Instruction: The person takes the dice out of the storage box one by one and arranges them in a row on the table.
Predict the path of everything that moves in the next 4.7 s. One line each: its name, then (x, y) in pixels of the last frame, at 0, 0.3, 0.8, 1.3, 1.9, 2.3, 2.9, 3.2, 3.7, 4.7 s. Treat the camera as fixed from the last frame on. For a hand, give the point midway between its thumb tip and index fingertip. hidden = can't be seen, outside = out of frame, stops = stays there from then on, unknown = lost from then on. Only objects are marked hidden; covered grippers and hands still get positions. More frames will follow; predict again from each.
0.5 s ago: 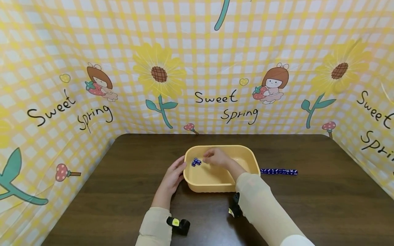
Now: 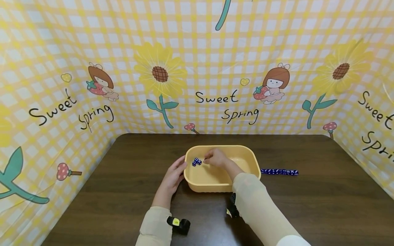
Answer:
blue die with white pips: (206, 161) (206, 160) (206, 163) (206, 163) (213, 154) (222, 149) (246, 144) (257, 144) (279, 147) (303, 166)
right hand: (198, 159) (197, 160) (199, 164) (200, 163) (206, 153) (214, 149) (238, 144) (249, 143) (270, 145) (294, 163)

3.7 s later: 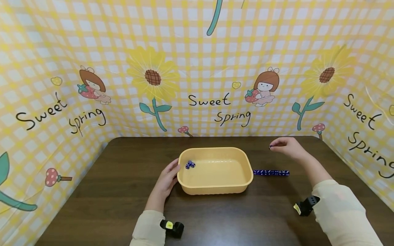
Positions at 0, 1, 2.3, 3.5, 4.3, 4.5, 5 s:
blue die with white pips: (270, 148) (294, 166) (290, 173) stops
right hand: (262, 147) (285, 164) (282, 172) (275, 148) (250, 133) (243, 132) (223, 135)

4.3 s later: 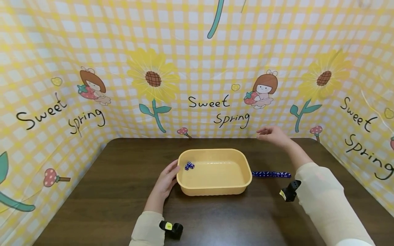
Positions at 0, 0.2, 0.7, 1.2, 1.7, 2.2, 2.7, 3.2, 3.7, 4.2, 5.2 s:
blue die with white pips: (193, 167) (193, 167) (193, 167) (193, 167) (193, 167) (193, 167) (193, 167) (192, 167) (191, 168) (193, 168) (203, 157)
right hand: (249, 134) (242, 134) (222, 137) (206, 144) (195, 153) (187, 159) (185, 161) (185, 165) (185, 169) (186, 170) (196, 157)

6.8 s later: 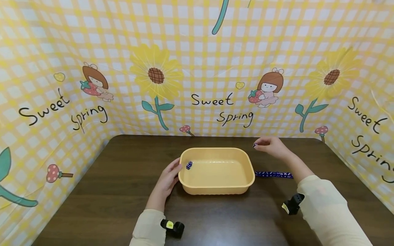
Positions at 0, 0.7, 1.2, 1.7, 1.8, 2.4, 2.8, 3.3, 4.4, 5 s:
blue die with white pips: (255, 145) (281, 150) (294, 160) (300, 171) (299, 172) (298, 175) stops
right hand: (246, 146) (273, 150) (285, 158) (291, 169) (291, 171) (288, 174) (287, 174) (286, 172) (271, 149) (258, 137)

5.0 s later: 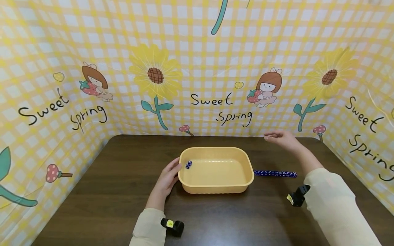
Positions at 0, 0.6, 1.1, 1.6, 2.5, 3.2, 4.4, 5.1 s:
right hand: (257, 136) (235, 135) (217, 138) (202, 145) (187, 157) (183, 161) (185, 169) (189, 163)

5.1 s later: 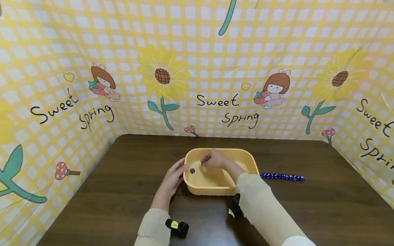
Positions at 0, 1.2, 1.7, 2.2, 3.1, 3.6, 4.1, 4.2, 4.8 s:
blue die with white pips: (203, 163) (224, 148) (240, 147) (257, 148) (292, 157) (307, 168) (308, 174) stops
right hand: (195, 164) (216, 149) (232, 148) (249, 148) (284, 157) (297, 167) (300, 173) (300, 174) (299, 177)

